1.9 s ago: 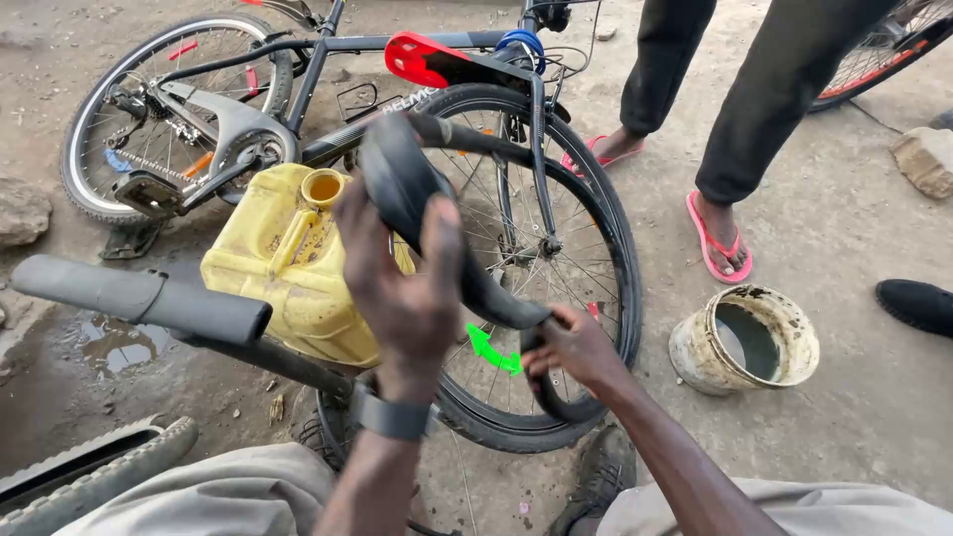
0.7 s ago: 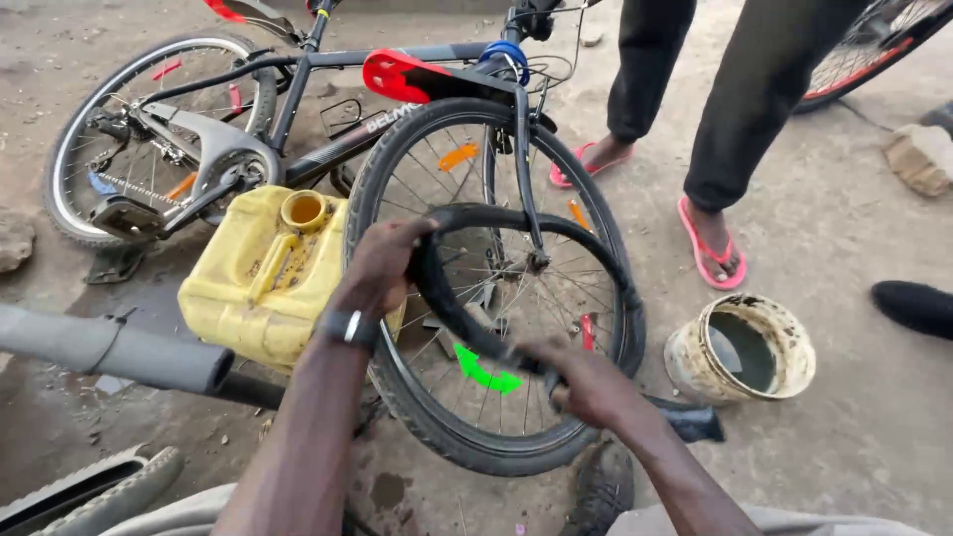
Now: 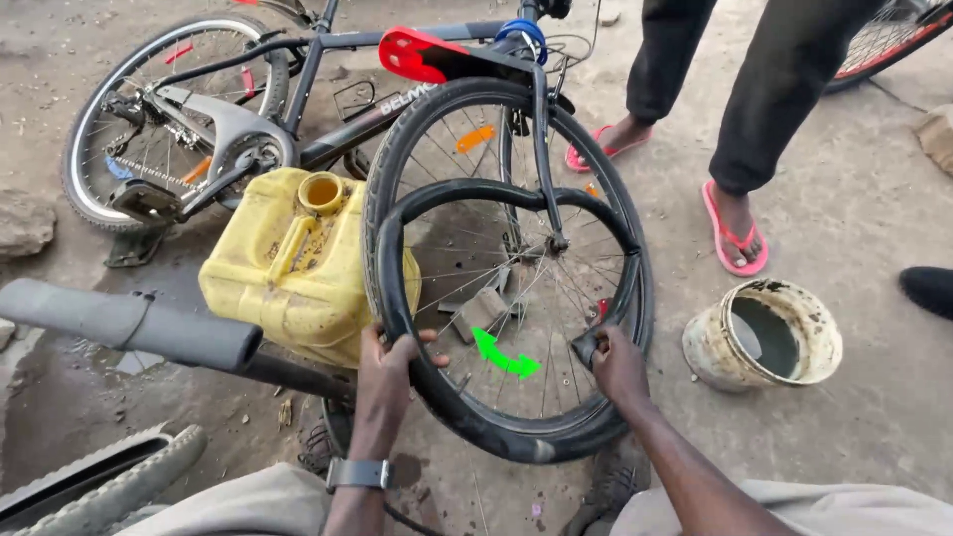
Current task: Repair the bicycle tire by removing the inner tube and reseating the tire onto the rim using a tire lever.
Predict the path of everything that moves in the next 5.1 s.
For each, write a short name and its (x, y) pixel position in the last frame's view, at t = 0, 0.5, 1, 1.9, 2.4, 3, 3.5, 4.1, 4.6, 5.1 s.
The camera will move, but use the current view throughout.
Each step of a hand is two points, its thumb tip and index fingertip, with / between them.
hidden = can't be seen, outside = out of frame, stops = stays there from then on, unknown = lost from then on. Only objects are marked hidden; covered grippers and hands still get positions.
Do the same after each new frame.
black inner tube: (469, 189) (541, 195) (508, 168) (491, 169) (491, 172) (508, 186) (412, 343) (413, 323) (413, 345) (419, 337)
left hand: (417, 344)/(402, 326) (489, 207)/(488, 221) unknown
right hand: (593, 355)/(593, 340) (665, 285)/(664, 262) (639, 201)/(668, 156) (538, 351)/(532, 335) (526, 366)/(515, 338) (511, 406)/(512, 387) (523, 411)/(519, 387) (530, 384)/(525, 361) (523, 379)/(517, 360) (535, 369)/(529, 352)

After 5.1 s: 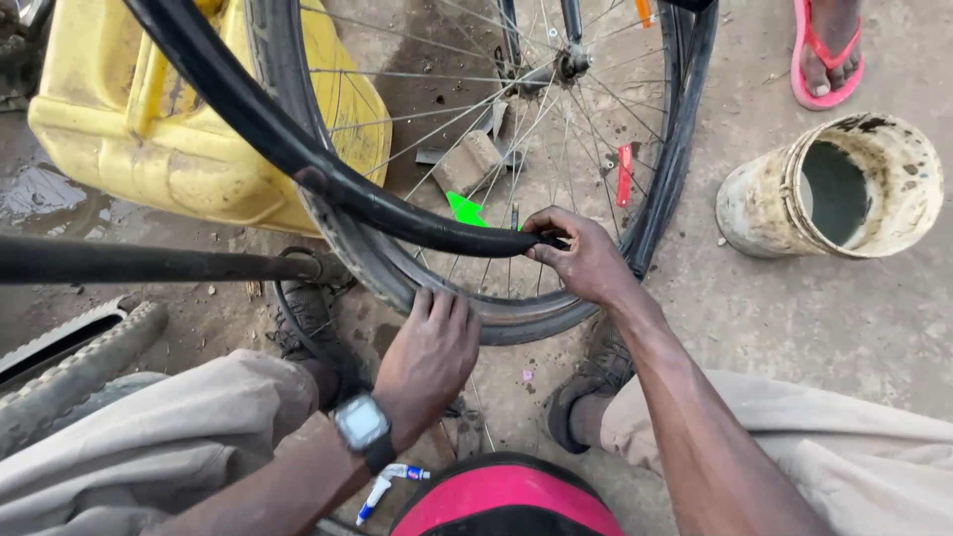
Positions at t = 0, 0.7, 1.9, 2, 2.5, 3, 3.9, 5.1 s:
black inner tube: (372, 205) (356, 222) (403, 232) (404, 233) (405, 224) (404, 233) (392, 227) (388, 228)
left hand: (464, 330)/(463, 311) (471, 344)/(474, 305) (512, 354)/(515, 311) (513, 340)/(510, 316) (520, 334)/(511, 325) (517, 339)/(511, 325) (513, 295)/(516, 290) (506, 307)/(506, 295)
right hand: (530, 247)/(524, 224) (528, 254)/(520, 238) (534, 353)/(537, 314) (525, 357)/(537, 318) (515, 341)/(535, 326) (521, 361)/(527, 337) (516, 365)/(523, 343) (511, 340)/(531, 327)

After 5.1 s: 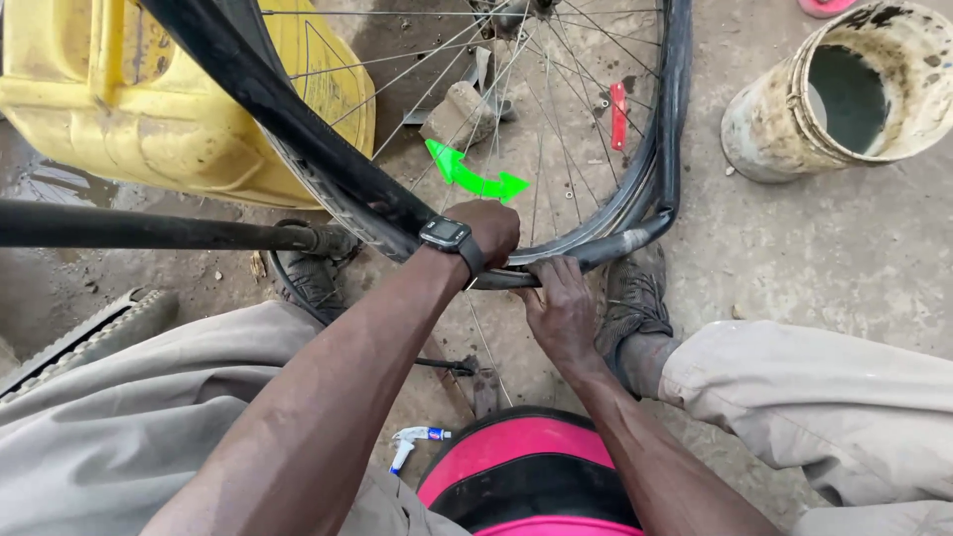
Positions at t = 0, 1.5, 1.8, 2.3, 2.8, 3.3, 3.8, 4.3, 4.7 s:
black inner tube: (372, 186) (379, 185) (365, 183) (360, 175) (352, 174) (370, 176) (372, 180) (369, 167) (368, 167)
bicycle front wheel with tire: (476, 37) (461, 44) (467, 43) (467, 25) (467, 22) (461, 13) (465, 22) (471, 4) (471, 5)
left hand: (503, 258)/(503, 247) (504, 241)/(504, 242) (494, 248)/(495, 247) (495, 243)/(497, 246) (497, 257)/(500, 253) (497, 215)/(501, 221) (504, 210)/(505, 218) stops
right hand: (510, 288)/(528, 272) (513, 283)/(530, 274) (504, 286)/(520, 278) (512, 281)/(528, 277) (508, 281)/(529, 256) (501, 287)/(528, 252) (518, 284)/(533, 252) (539, 281)/(537, 261) (542, 270)/(532, 246)

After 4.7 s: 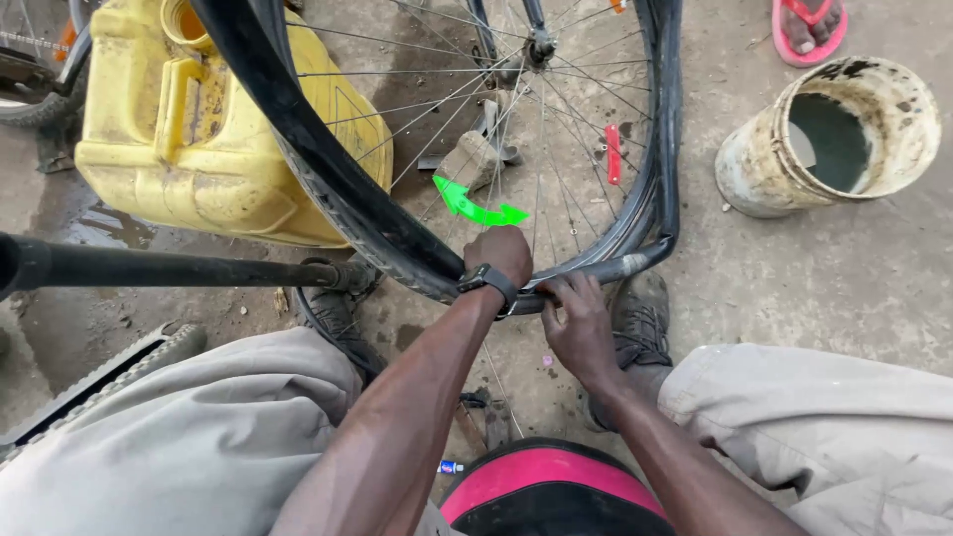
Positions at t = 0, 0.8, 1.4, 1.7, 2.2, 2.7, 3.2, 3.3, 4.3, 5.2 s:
black inner tube: (387, 211) (403, 228) (388, 219) (388, 217) (333, 185) (346, 184) (305, 156) (310, 134) (312, 19) (648, 86)
bicycle front wheel with tire: (479, 74) (482, 77) (479, 75) (479, 72) (473, 72) (459, 91) (436, 116) (436, 109) (421, 111) (475, 92)
left hand: (513, 248)/(513, 254) (554, 304)/(553, 293) (543, 299)/(540, 296) (529, 308)/(528, 304) (432, 285)/(437, 267) (432, 277)/(436, 267) (375, 235)/(373, 234) (394, 225)/(389, 226) (382, 232)/(403, 206) (505, 297)/(503, 287)
right hand: (547, 304)/(536, 282) (593, 289)/(592, 254) (584, 308)/(583, 285) (573, 292)/(579, 282) (462, 287)/(460, 260) (429, 310)/(447, 285) (364, 305)/(385, 238) (368, 296)/(389, 241) (363, 286)/(390, 240) (574, 301)/(576, 279)

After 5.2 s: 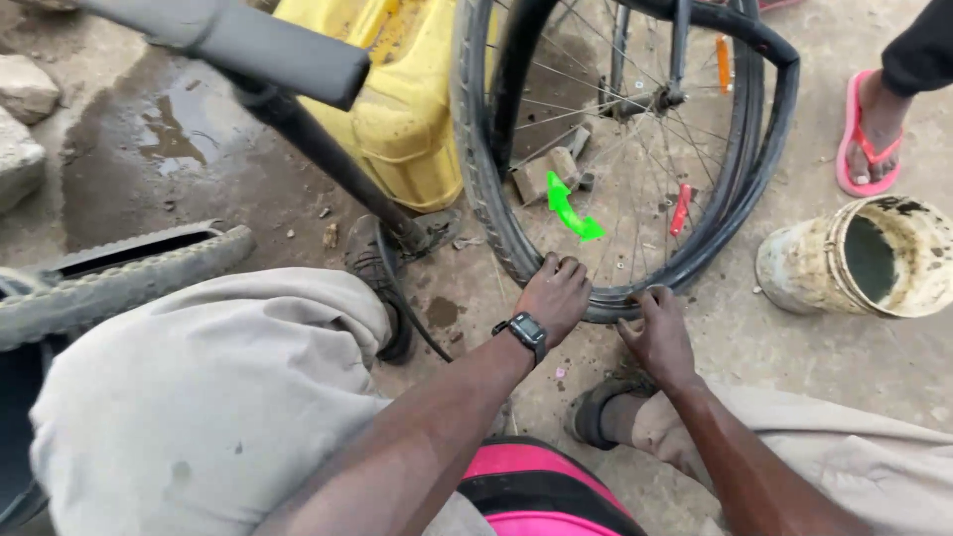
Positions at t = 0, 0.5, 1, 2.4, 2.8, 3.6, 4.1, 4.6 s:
black inner tube: (767, 156) (758, 138) (761, 140) (788, 139) (783, 163) (780, 161) (785, 137) (756, 133)
left hand: (578, 292)/(576, 284) (602, 301)/(597, 303) (583, 286)/(587, 276) (590, 296)/(585, 294) (584, 294)/(583, 297) (576, 282)/(576, 278) (558, 293)/(569, 282) (540, 277)/(552, 254)
right hand: (625, 319)/(632, 301) (634, 326)/(635, 287) (630, 294)/(628, 288) (585, 324)/(595, 306) (582, 328)/(597, 291) (588, 316)/(604, 285) (591, 323)/(598, 300) (587, 322)/(589, 296)

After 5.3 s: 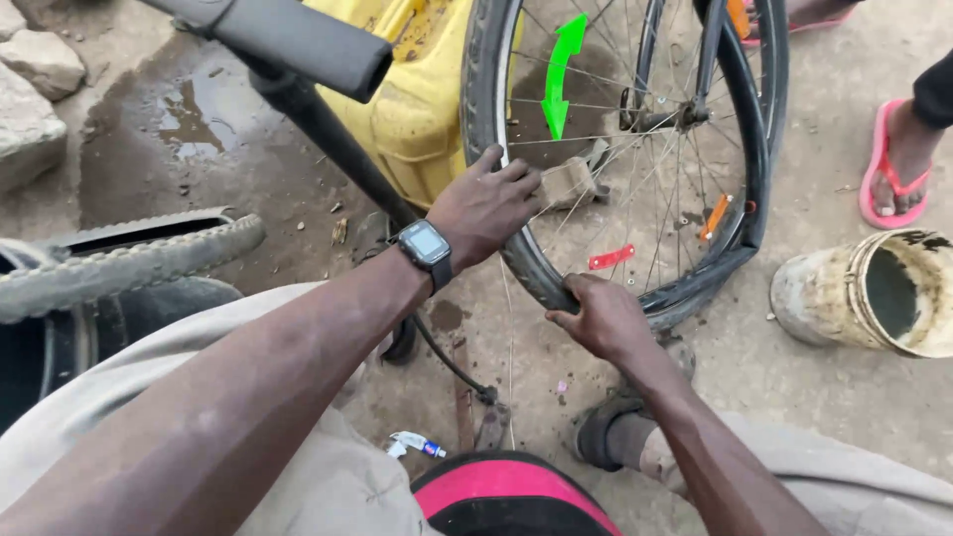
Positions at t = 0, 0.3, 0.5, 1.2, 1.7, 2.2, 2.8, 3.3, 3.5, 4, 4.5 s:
bicycle front wheel with tire: (633, 122) (627, 112) (620, 112) (606, 131) (619, 166) (620, 138) (632, 107) (620, 100) (615, 96) (620, 86) (618, 85)
long rusty metal file: (463, 395) (463, 395) (463, 395) (482, 399) (557, 313) (704, 199) (684, 135) (667, 122) (670, 118) (687, 94) (685, 93)
left hand: (514, 205)/(524, 203) (522, 200)/(523, 203) (526, 219)/(529, 221) (531, 235)/(534, 236) (551, 269)/(546, 256) (556, 245)/(561, 261) (523, 131)/(493, 136) (510, 138)/(503, 125) stops
right hand: (554, 314)/(565, 290) (479, 331)/(476, 325) (474, 349)/(460, 338) (508, 353)/(498, 351) (626, 287)/(628, 284) (667, 201)/(657, 188) (602, 119)/(602, 122) (596, 111)/(590, 112) (597, 111)/(591, 109) (583, 98)/(588, 97) (585, 97)/(588, 98)

